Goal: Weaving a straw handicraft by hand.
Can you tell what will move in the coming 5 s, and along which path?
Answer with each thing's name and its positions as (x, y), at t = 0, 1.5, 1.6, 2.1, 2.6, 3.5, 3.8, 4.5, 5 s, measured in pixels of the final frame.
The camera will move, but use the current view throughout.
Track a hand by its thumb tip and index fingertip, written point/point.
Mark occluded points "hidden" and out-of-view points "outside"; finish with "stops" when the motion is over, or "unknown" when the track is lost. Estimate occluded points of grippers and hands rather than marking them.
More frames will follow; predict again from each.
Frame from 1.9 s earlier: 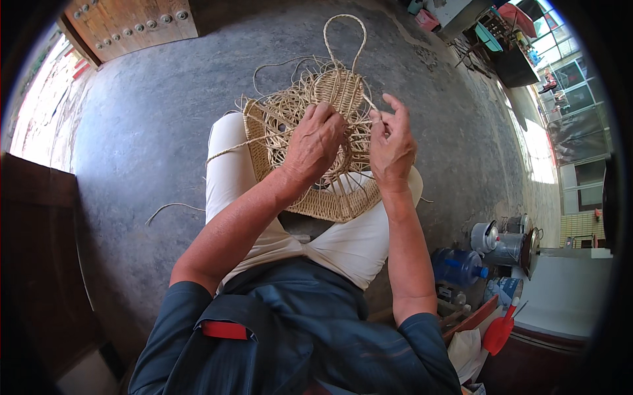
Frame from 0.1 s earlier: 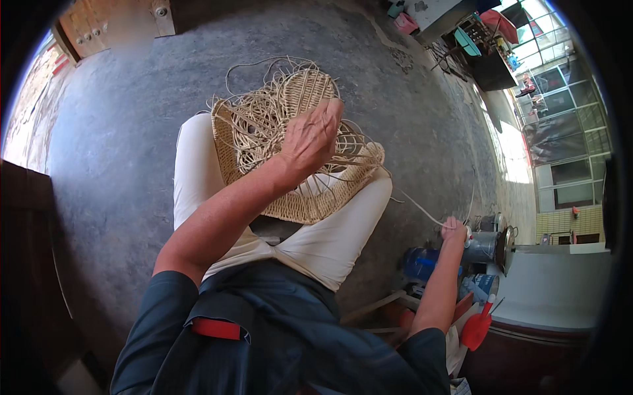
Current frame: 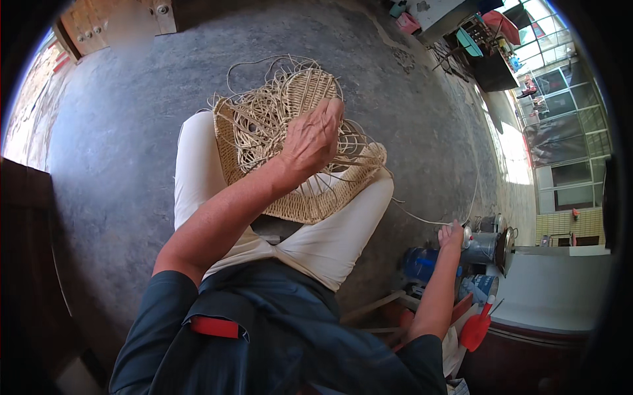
long straw weaving cord: (425, 220) (152, 211) (171, 217) (317, 172) (330, 153) (343, 55) (340, 40) (344, 49) (297, 154)
left hand: (333, 121)/(335, 114) (47, 265)/(43, 267) (73, 219)/(73, 219) (291, 182)/(297, 168) (332, 113)/(334, 97) (333, 31)/(330, 29) (312, 61)/(298, 51) (307, 104)/(302, 93) (266, 116)/(257, 118)
right hand: (458, 214)/(455, 212) (328, 131)/(331, 126) (330, 130)/(333, 126) (328, 129)/(332, 126) (325, 130)/(333, 121) (293, 154)/(314, 116) (298, 155)/(318, 116) (303, 153)/(314, 119) (305, 144)/(303, 113)

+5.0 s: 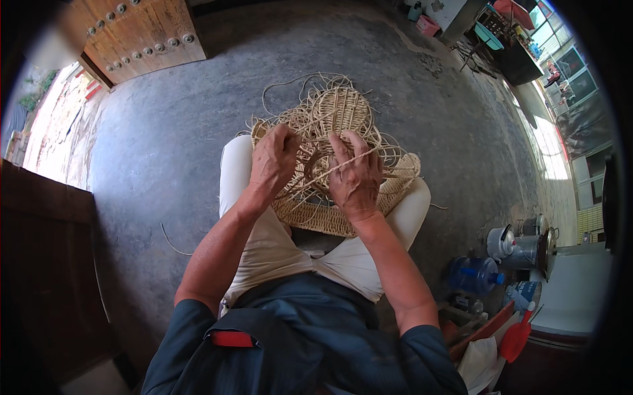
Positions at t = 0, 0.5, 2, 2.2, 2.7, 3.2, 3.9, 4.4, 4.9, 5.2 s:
long straw weaving cord: (331, 171) (317, 109) (159, 184) (150, 189) (145, 221) (214, 189) (280, 98) (231, 165) (179, 211) (245, 177)
left hand: (299, 137)/(291, 139) (324, 103)/(315, 91) (55, 240)/(53, 238) (48, 249)/(47, 252) (42, 271)/(42, 276) (189, 216)/(190, 220) (318, 115)/(308, 93) (172, 174)/(180, 169) (66, 262)/(68, 264) (258, 208)/(262, 196)
right hand: (338, 161)/(333, 132) (337, 165)/(327, 134) (306, 141)/(309, 138) (305, 141)/(308, 139) (309, 139)/(311, 136) (316, 127)/(323, 129) (317, 140)/(324, 139) (314, 135)/(325, 135) (321, 135)/(328, 136) (334, 123)/(341, 121)

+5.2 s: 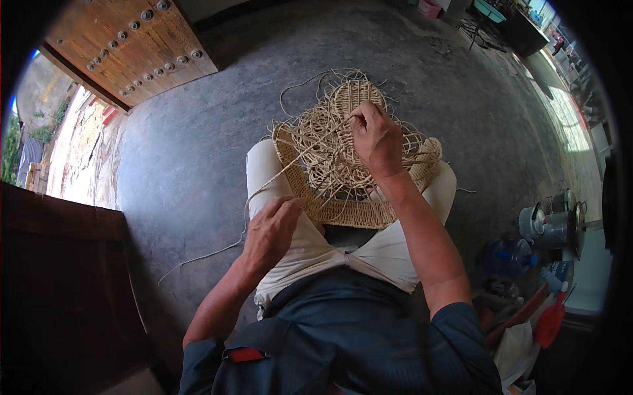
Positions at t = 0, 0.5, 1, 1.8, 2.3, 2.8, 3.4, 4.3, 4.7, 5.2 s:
long straw weaving cord: (272, 180) (272, 155) (266, 155) (266, 159) (267, 157) (267, 157) (392, 119) (413, 116) (369, 121) (390, 111)
left hand: (288, 208)/(290, 196) (346, 121)/(339, 123) (356, 131)/(355, 126) (365, 137)/(360, 130) (361, 138)/(361, 127) (356, 139)/(358, 129) (345, 139)/(347, 127) (366, 133)/(365, 128) stops
right hand: (352, 117)/(359, 114) (357, 108)/(366, 108) (358, 110)/(360, 103) (363, 121)/(368, 116) (361, 126)/(367, 124) (360, 131)/(370, 125) (421, 121)/(423, 120) (407, 130)/(414, 107) (377, 115)/(383, 92) (399, 120)/(402, 103)

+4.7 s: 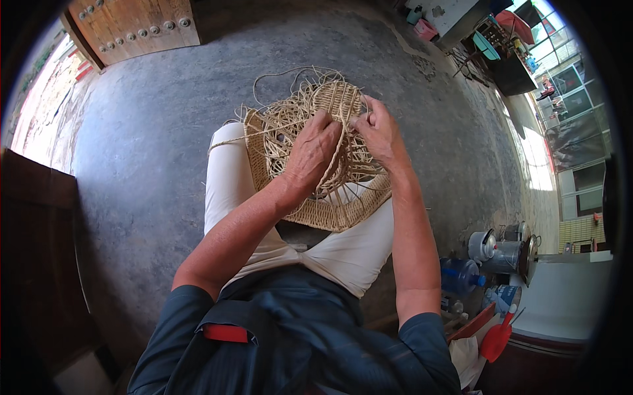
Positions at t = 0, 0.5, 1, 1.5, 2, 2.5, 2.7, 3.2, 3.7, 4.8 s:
woven straw handicraft: (318, 158) (319, 159) (322, 159) (332, 157) (325, 156) stops
long straw weaving cord: (343, 123) (369, 118) (437, 167) (464, 230) (428, 250) (386, 145) (324, 126) (165, 160) (200, 200) (334, 148)
left hand: (341, 140)/(338, 135) (339, 140)/(337, 134) (358, 137)/(347, 134) (353, 137)/(354, 125) (356, 131)/(361, 119) (335, 125)/(337, 119) (299, 128)/(301, 119) (83, 181)/(82, 193) (143, 186)/(139, 176) (330, 122)/(328, 117)
right hand: (353, 119)/(364, 98) (376, 129)/(382, 113) (495, 202)/(499, 209) (497, 267)/(495, 267) (489, 263)/(485, 267) (395, 165)/(404, 149) (342, 148)/(348, 133) (353, 135)/(361, 134) (353, 134)/(360, 134) (350, 143)/(360, 135)

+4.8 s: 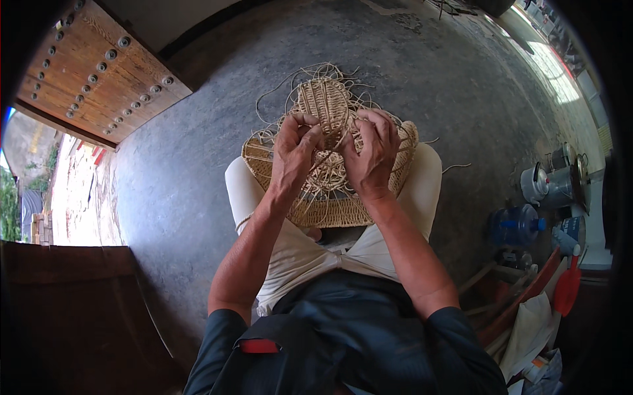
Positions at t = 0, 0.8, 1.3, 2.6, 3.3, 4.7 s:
long straw weaving cord: (334, 146) (324, 79) (333, 133) (307, 114) (305, 127) (225, 235)
left hand: (318, 124)/(315, 119) (315, 73)/(315, 70) (312, 113)/(290, 87) (291, 119)/(287, 109) (285, 124)/(281, 100) (153, 270)/(156, 273)
right hand: (349, 134)/(354, 123) (327, 159)/(329, 121) (328, 154)/(329, 124) (323, 146)/(315, 127) (317, 142)/(315, 132) (303, 128)/(308, 124)

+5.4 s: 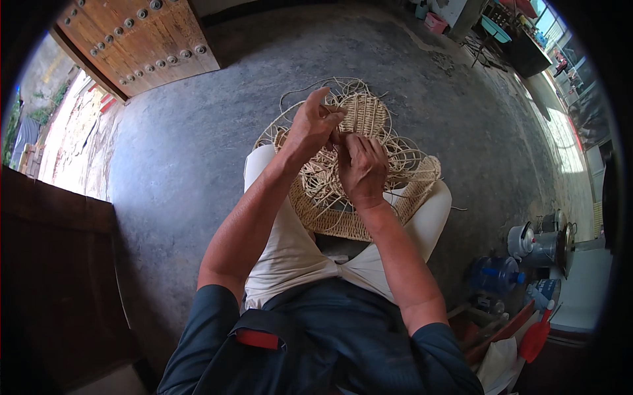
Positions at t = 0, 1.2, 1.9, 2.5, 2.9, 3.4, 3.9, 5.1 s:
long straw weaving cord: (334, 111) (190, 192) (301, 121) (304, 125) (306, 129) (304, 133) (296, 134) (376, 77)
left hand: (340, 114)/(325, 92) (97, 220)/(99, 221) (348, 132)/(341, 133) (361, 148)/(358, 137) (362, 149)/(361, 139) (363, 150)/(361, 143) (349, 153)/(339, 139) (361, 145)/(361, 141)
right hand: (343, 145)/(343, 143) (338, 136)/(343, 133) (360, 121)/(368, 120) (367, 131)/(367, 120) (369, 137)/(373, 123) (359, 135)/(367, 133) (349, 142)/(355, 139) (386, 134)/(395, 108)

